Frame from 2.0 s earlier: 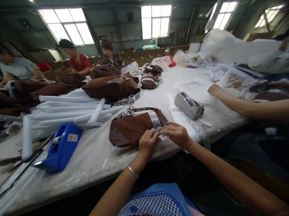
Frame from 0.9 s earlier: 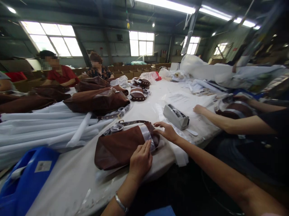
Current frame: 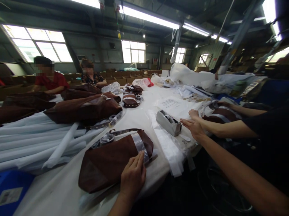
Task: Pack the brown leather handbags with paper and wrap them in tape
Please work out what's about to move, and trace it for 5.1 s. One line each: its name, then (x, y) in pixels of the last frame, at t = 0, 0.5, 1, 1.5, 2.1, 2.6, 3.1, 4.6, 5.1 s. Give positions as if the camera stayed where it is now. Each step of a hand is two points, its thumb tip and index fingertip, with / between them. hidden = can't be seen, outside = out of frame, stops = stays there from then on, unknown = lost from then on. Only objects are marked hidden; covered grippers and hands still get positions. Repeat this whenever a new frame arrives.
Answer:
translucent white paper strip: (140, 145) (139, 145) (139, 147) (136, 150) (134, 151) (133, 152) (139, 154) (134, 144) (134, 144)
left hand: (141, 164)/(145, 151) (141, 164)/(145, 151) (141, 164)/(145, 150) (142, 165)/(143, 152) (142, 166)/(142, 153) (142, 168)/(143, 154) (140, 181)/(146, 174) unknown
right hand: (181, 120)/(180, 120) (183, 123)/(184, 125) (184, 130)/(184, 132) unknown

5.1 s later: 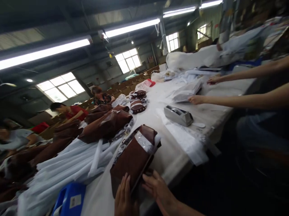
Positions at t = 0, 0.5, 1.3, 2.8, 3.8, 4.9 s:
brown leather handbag: (133, 159) (132, 159) (125, 155) (146, 158) (147, 158) (144, 160)
translucent white paper strip: hidden (185, 141) (167, 157) (142, 139) hidden (132, 143)
left hand: (130, 191)/(128, 177) (127, 189)/(125, 174) (120, 181)/(112, 171) (144, 183)/(148, 173) stops
right hand: (144, 174)/(142, 169) (180, 141)/(176, 137) (167, 169)/(164, 168) (141, 141)/(141, 141) (139, 146)/(141, 144) (131, 142)/(137, 140)

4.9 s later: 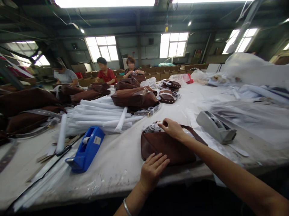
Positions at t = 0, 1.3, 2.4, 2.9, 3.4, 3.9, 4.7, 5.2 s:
brown leather handbag: (169, 147) (174, 151) (175, 148) (173, 147) (168, 150) (168, 150) (172, 148) (176, 148)
translucent white paper strip: (158, 127) (158, 137) (166, 160) (166, 149) (163, 152) (164, 154) (161, 152) (160, 152)
left hand: (163, 165)/(170, 160) (163, 169)/(169, 164) (158, 164)/(169, 156) (161, 170)/(170, 164) (161, 169)/(168, 163) (163, 169)/(169, 162) (160, 168)/(166, 164) (157, 167)/(166, 160)
right hand: (158, 125)/(162, 126) (163, 146)/(160, 145) (176, 197)/(169, 196) (170, 159)/(166, 152) (154, 135)/(159, 132) (155, 137)/(158, 140) (177, 173)/(168, 165) (155, 142)/(154, 136)

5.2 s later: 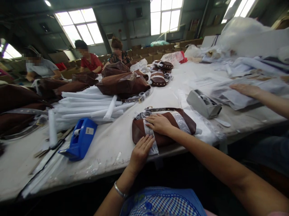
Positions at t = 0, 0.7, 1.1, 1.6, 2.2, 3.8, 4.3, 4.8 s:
brown leather handbag: (163, 128) (164, 129) (164, 129) (164, 130) (164, 130) (162, 128) (158, 130) (158, 128)
right hand: (145, 125)/(144, 120) (158, 152)/(152, 153) (160, 153)/(153, 154) (169, 161)/(159, 159) (161, 169)/(154, 168) (151, 126)/(151, 124) unknown

